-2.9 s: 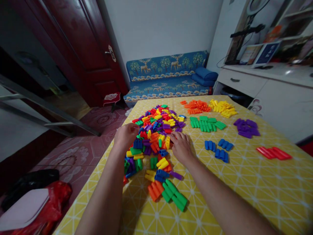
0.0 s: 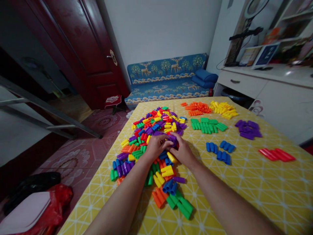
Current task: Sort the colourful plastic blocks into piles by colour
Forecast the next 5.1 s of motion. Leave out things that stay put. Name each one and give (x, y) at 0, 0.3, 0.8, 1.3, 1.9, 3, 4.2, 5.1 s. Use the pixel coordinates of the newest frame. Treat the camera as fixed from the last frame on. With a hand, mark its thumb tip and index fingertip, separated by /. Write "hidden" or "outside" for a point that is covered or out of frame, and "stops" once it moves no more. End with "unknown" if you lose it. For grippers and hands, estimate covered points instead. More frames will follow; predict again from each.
bunch of purple blocks: (173, 140) (176, 138) (221, 122) (248, 135) stops
left hand: (173, 141)/(170, 139) (173, 140)/(171, 143) (169, 138)/(168, 144) (169, 138)/(166, 145) (168, 139)/(167, 145) (168, 142)/(168, 130) (169, 142)/(167, 130) (169, 138)/(170, 133)
right hand: (169, 146)/(169, 133) (174, 142)/(175, 134) (216, 124)/(224, 117) (245, 127)/(249, 127) (179, 139)/(180, 128) (171, 141)/(171, 133) (175, 135)/(176, 134) (171, 140)/(172, 130)

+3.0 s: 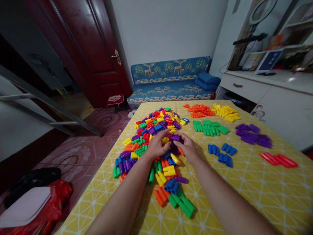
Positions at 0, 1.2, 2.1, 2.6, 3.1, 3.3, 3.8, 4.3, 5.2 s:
bunch of purple blocks: (175, 138) (175, 136) (177, 138) (176, 137) (247, 118) (258, 124) (253, 129) (252, 131) hidden
left hand: (170, 142)/(171, 130) (172, 142)/(170, 131) (172, 138)/(173, 134) (171, 137)/(172, 133) (170, 138)/(172, 136) (169, 138)/(172, 137) (169, 139)/(171, 137) (169, 139)/(171, 138) (168, 138)/(170, 133)
right hand: (174, 141)/(174, 134) (178, 136)/(179, 135) (173, 141)/(175, 131) (176, 137)/(173, 132) (250, 117)/(252, 112) (255, 125)/(261, 120) (249, 129)/(252, 127) (184, 166)/(181, 158) (172, 134)/(173, 128)

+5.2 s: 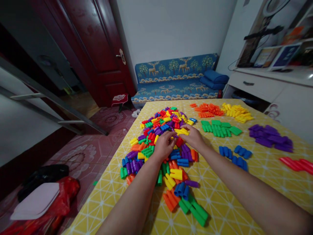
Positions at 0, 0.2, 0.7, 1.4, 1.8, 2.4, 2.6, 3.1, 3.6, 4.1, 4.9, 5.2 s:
bunch of yellow blocks: (182, 132) (185, 139) (187, 139) hidden hidden (254, 120) stops
red block: hidden hidden hidden (182, 144) (182, 144) (182, 144) (182, 144) (183, 145) (189, 143) (218, 147) (291, 157) (291, 157)
orange block: (195, 155) (195, 155) (195, 155) (195, 155) (195, 155) (195, 155) (195, 155) (195, 155) (195, 155) (195, 155) (202, 161) (195, 150)
bunch of purple blocks: hidden hidden hidden hidden hidden hidden hidden hidden hidden (188, 161) (188, 161) (183, 152)
left hand: (177, 139)/(178, 134) (182, 143)/(180, 134) (183, 144)/(181, 135) (182, 143)/(181, 137) (182, 143)/(181, 138) (181, 143)/(181, 139) (181, 141)/(181, 139) (180, 140)/(180, 142) (183, 144)/(182, 142) stops
right hand: (180, 134)/(180, 128) (185, 136)/(183, 132) (181, 141)/(182, 134) unknown

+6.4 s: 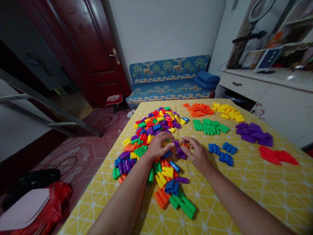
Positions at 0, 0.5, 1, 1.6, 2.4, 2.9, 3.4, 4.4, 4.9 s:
bunch of blue blocks: hidden hidden hidden hidden (170, 157) (170, 157) (169, 157) (167, 151) (172, 140)
left hand: (174, 143)/(175, 139) (163, 138)/(159, 128) (167, 142)/(168, 130) (171, 139)/(171, 136) (173, 142)/(174, 142) (171, 139)/(173, 139) (170, 138)/(171, 141) (167, 135)/(169, 137) (165, 132)/(169, 132)
right hand: (183, 146)/(182, 139) (182, 144)/(181, 140) (177, 153)/(175, 137) (177, 153)/(176, 135) (185, 142)/(183, 137) (179, 142)/(175, 136) (177, 158)/(172, 156) (167, 160)/(162, 151) (170, 139)/(170, 136)

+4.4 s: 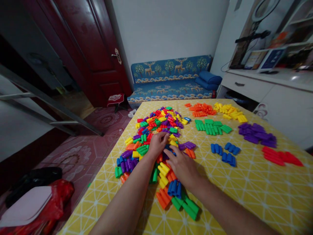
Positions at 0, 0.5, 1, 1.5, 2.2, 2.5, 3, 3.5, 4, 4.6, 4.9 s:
bunch of blue blocks: (169, 151) (174, 140) (182, 135) (175, 136) (186, 135) (223, 139) (226, 141) (229, 144) stops
bunch of blue blocks: hidden hidden hidden hidden (180, 150) (180, 150) (180, 150) (177, 148) (173, 144) (171, 141) (175, 141)
left hand: (169, 134)/(171, 137) (167, 131)/(171, 132) (181, 152)/(176, 127) (172, 137)/(173, 132) (174, 138)/(175, 132) (174, 138)/(175, 132) (173, 138)/(175, 133) (175, 141)/(177, 136) (174, 145)/(179, 139) (170, 138)/(171, 135) (172, 142)/(176, 138)
right hand: (168, 160)/(164, 151) (172, 139)/(172, 135) (180, 134)/(181, 134) (176, 138)/(175, 134) (189, 134)/(189, 129) (225, 135)/(225, 134) (212, 147)/(212, 142) (178, 152)/(178, 140) (178, 148)/(180, 132) (175, 154)/(175, 152) (181, 146)/(179, 144)

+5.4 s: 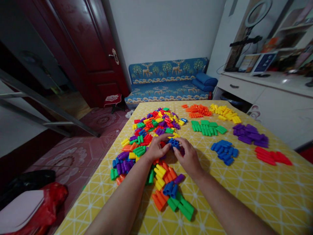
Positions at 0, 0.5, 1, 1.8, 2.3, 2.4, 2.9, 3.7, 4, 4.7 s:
bunch of blue blocks: (174, 143) (206, 137) (208, 147) (210, 143) (214, 148) stops
bunch of purple blocks: (188, 143) (188, 143) (188, 143) (188, 143) (180, 148) (181, 147) (179, 144) (192, 140) (236, 121) (236, 131)
left hand: (172, 145)/(174, 137) (173, 144)/(174, 137) (173, 144)/(174, 137) (172, 143)/(174, 139) (173, 143)/(175, 141) (176, 147)/(175, 139) (173, 141)/(174, 141) (176, 144)/(175, 147) stops
right hand: (176, 147)/(174, 139) (205, 136)/(204, 132) (212, 137)/(213, 132) (205, 143)/(206, 141) (181, 150)/(174, 145) (179, 149)/(175, 144) (181, 146)/(182, 140) (190, 140)/(188, 135) (236, 121)/(235, 115) (235, 129)/(235, 130)

